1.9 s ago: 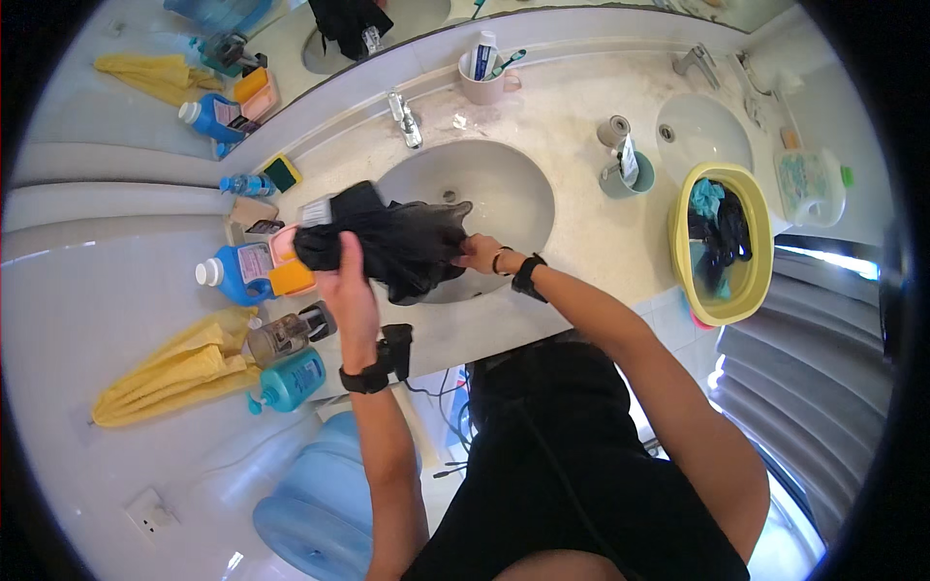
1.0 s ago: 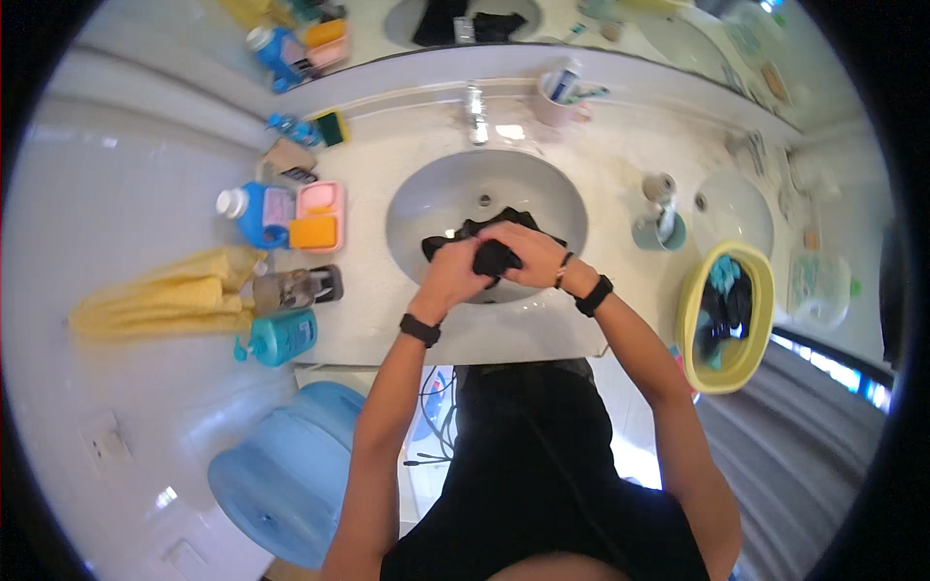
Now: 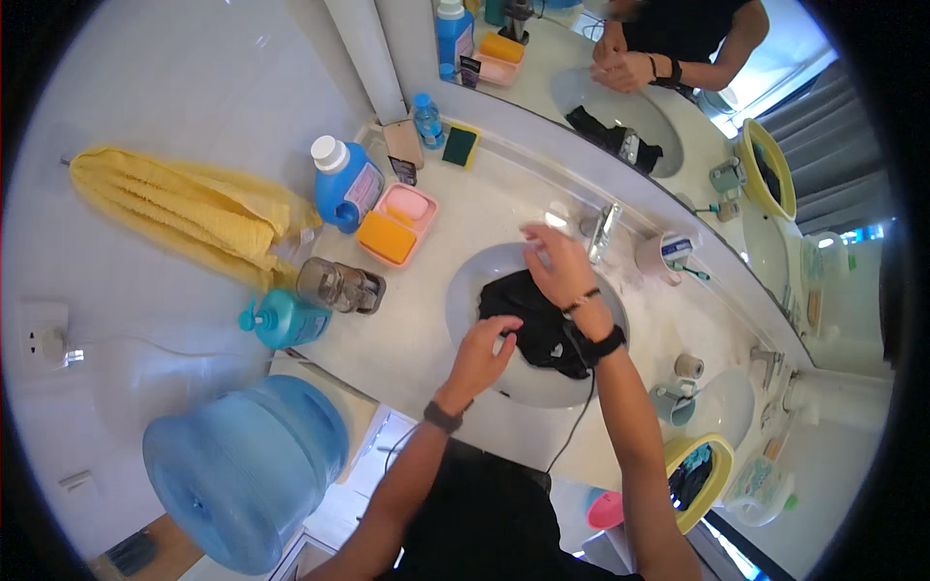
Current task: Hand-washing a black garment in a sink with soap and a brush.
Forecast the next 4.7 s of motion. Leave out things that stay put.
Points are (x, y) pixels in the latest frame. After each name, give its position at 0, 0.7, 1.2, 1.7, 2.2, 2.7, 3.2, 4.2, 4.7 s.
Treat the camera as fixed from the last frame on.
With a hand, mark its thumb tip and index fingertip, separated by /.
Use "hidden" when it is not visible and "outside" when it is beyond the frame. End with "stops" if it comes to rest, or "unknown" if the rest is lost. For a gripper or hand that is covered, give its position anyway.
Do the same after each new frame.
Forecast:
wooden scrub brush with green bristles: (403, 142) (404, 138) (384, 135) (521, 336) (570, 354) (552, 354) (563, 333) (624, 247) (556, 325)
left hand: (515, 338)/(518, 323) (419, 346)/(420, 334) (422, 344)/(426, 336) (520, 330)/(511, 304) (528, 328)/(518, 303) (500, 311)/(502, 301) (501, 303)/(499, 296) (522, 308)/(529, 294) (513, 369)/(522, 338)
right hand: (528, 251)/(526, 233) (395, 121)/(393, 121) (396, 128)/(395, 119) (543, 354)/(549, 344) (569, 371)/(576, 318) (553, 373)/(557, 340) (566, 347)/(563, 321) (629, 271)/(614, 235) (548, 339)/(570, 319)

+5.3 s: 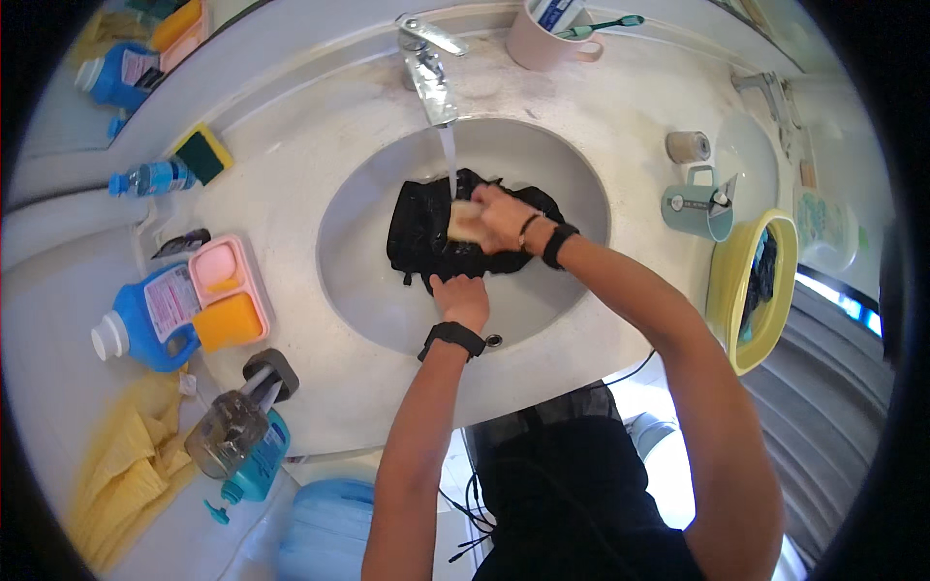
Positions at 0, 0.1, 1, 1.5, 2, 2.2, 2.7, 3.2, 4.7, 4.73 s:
black garment: (443, 232) (461, 229) (470, 269) (464, 229) (450, 236) (458, 232) (463, 230) (454, 225) (480, 222) (477, 221)
wooden scrub brush with green bristles: (468, 221) (481, 188) (470, 239) (478, 187) (474, 213) (486, 197) (504, 191) (561, 191) (494, 179) (495, 170)
left hand: (473, 297)/(473, 295) (478, 298)/(478, 294) (453, 257)/(439, 239) (474, 288)/(469, 268) (478, 300)/(475, 306) (481, 302)/(478, 308) (478, 298)/(468, 302) (500, 224)/(490, 211) (437, 282)/(424, 277) (436, 282)/(422, 278)
right hand: (488, 243)/(474, 215) (496, 217)/(488, 189) (487, 262)/(451, 224) (488, 217)/(469, 172) (494, 233)/(469, 210) (504, 221)/(485, 195) (517, 218)/(501, 183) (557, 210)/(560, 166) (504, 204)/(496, 177) (500, 207)/(491, 179)

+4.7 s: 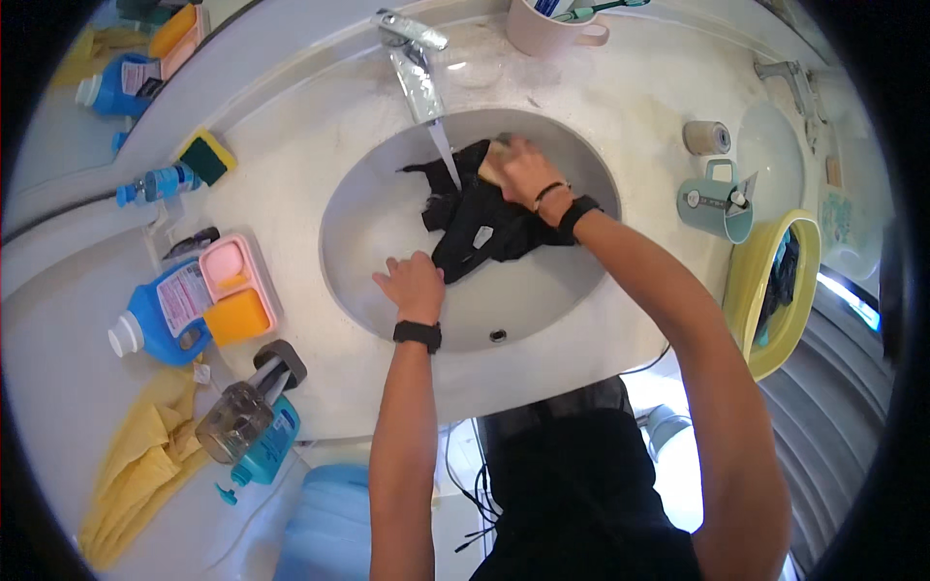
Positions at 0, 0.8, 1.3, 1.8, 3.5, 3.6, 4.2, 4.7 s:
black garment: (480, 215) (487, 202) (479, 232) (488, 214) (473, 227) (477, 227) (495, 230) (488, 238)
wooden scrub brush with green bristles: (497, 163) (452, 243) (478, 172) (541, 194) (507, 211) (511, 212) (494, 172) (462, 219)
left hand: (439, 277)/(425, 273) (443, 288)/(432, 287) (433, 306)/(424, 301) (471, 226)/(451, 215) (470, 301)/(466, 299) (478, 304)/(476, 302) (504, 313)/(496, 308) (500, 321)/(493, 317)
right hand: (502, 200)/(493, 172) (470, 258)/(461, 226) (485, 201)/(474, 169) (541, 226)/(539, 182) (516, 235)/(502, 208) (526, 238)/(512, 211) (506, 186)/(494, 167) (481, 233)/(458, 218)

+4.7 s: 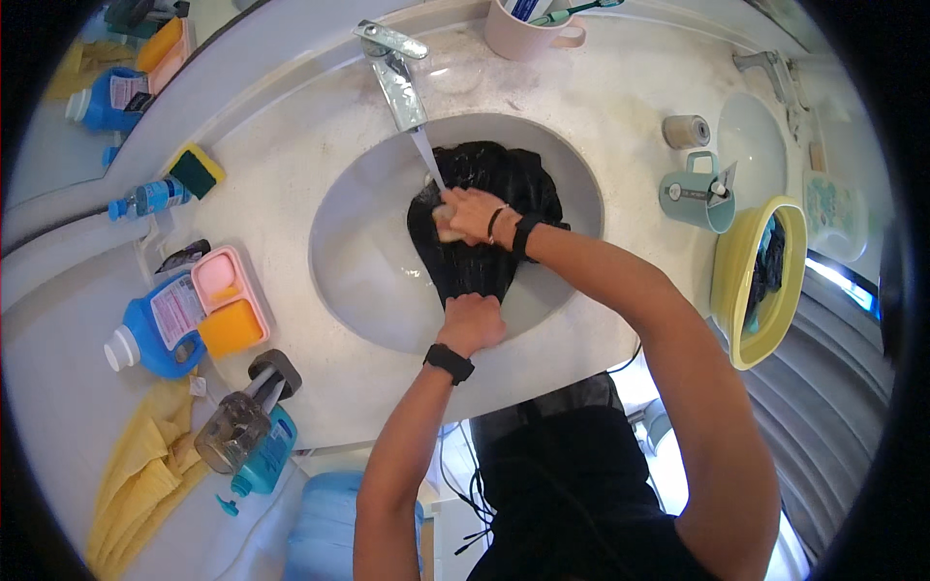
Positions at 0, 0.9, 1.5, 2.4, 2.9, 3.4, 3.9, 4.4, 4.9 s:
black garment: (477, 240) (476, 229) (483, 206) (489, 199) (443, 216) (480, 226) (472, 228) (467, 236) (467, 247)
wooden scrub brush with green bristles: (450, 222) (459, 189) (552, 208) (567, 222) (468, 213) (534, 260) (538, 220) (466, 199) (457, 206)
left hand: (491, 321)/(485, 317) (497, 320)/(493, 315) (490, 229)/(470, 226) (447, 266)/(441, 269) (433, 267)/(419, 242) (470, 259)/(457, 250) (481, 310)/(481, 305) (500, 278)/(499, 276) (503, 291)/(499, 284)
right hand: (470, 235)/(446, 221) (478, 203)/(459, 186) (553, 240)/(544, 198) (570, 248)/(564, 206) (482, 238)/(453, 212) (551, 282)/(519, 254) (557, 244)/(525, 208) (489, 216)/(471, 196) (481, 222)/(463, 207)

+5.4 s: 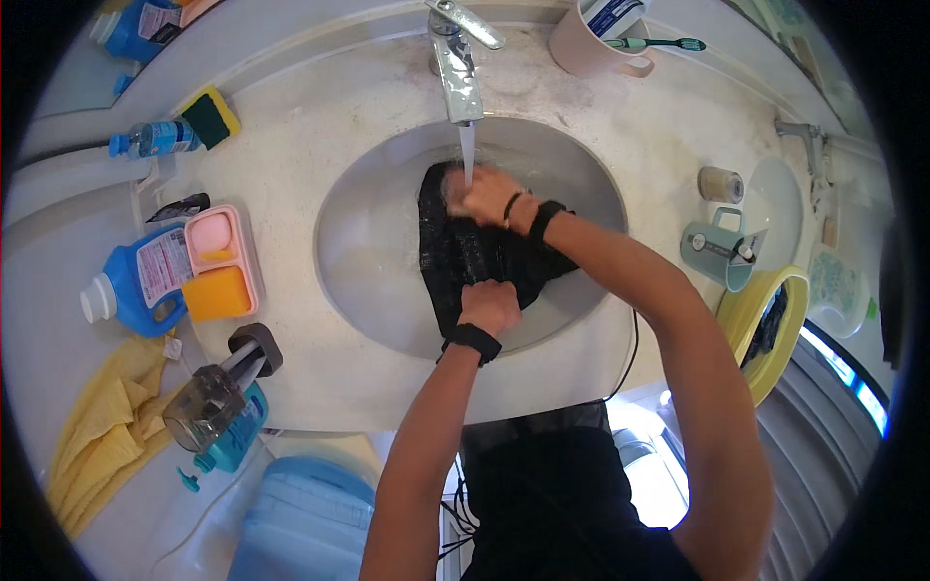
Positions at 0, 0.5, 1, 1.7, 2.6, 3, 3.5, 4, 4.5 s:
black garment: (477, 250) (471, 255) (478, 255) (491, 249) (559, 249) (455, 234) (458, 231) (478, 210) (475, 217)
wooden scrub brush with green bristles: (458, 193) (458, 220) (522, 225) (576, 240) (618, 239) (490, 244) (455, 223) (447, 250) (464, 278)
left hand: (506, 306)/(503, 302) (508, 311)/(506, 308) (470, 231)/(444, 225) (475, 209)/(466, 221) (553, 286)/(518, 323) (432, 320)/(417, 316) (483, 311)/(470, 313) (499, 323)/(485, 322) (490, 321)/(476, 318)
right hand: (475, 212)/(466, 201) (469, 236)/(457, 226) (533, 256)/(520, 225) (576, 270)/(572, 232) (611, 271)/(615, 228) (501, 275)/(489, 242) (476, 240)/(462, 227) (461, 268)/(445, 252) (489, 293)/(468, 285)

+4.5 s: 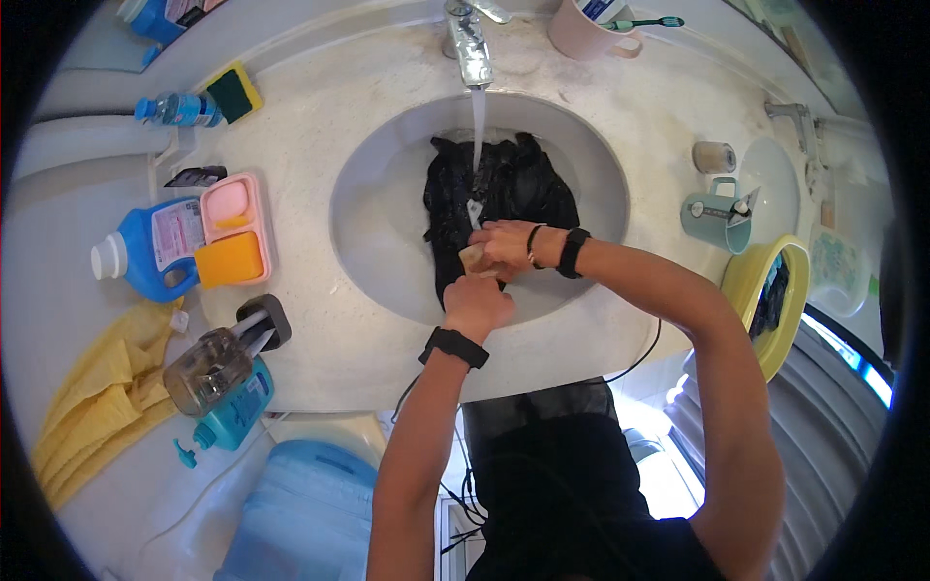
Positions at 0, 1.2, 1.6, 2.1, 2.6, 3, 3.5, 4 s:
black garment: (487, 196) (546, 172) (513, 188) (484, 178) (482, 180) (479, 201) (494, 206) (494, 206)
wooden scrub brush with green bristles: (477, 257) (591, 223) (578, 229) (462, 231) (478, 233) (460, 173) (493, 168) (486, 173)
left hand: (503, 295)/(489, 295) (546, 103)/(542, 128) (482, 265)/(474, 260) (482, 281)/(466, 278) (494, 288)/(483, 283) (513, 286)/(499, 281) (463, 59)/(462, 54) (506, 32)/(469, 6)
right hand: (501, 272)/(481, 263) (597, 257)/(587, 218) (587, 260)/(571, 228) (483, 251)/(465, 236) (506, 247)/(482, 241) (478, 196)/(468, 177) (486, 164)/(489, 132) (480, 171)/(484, 132)

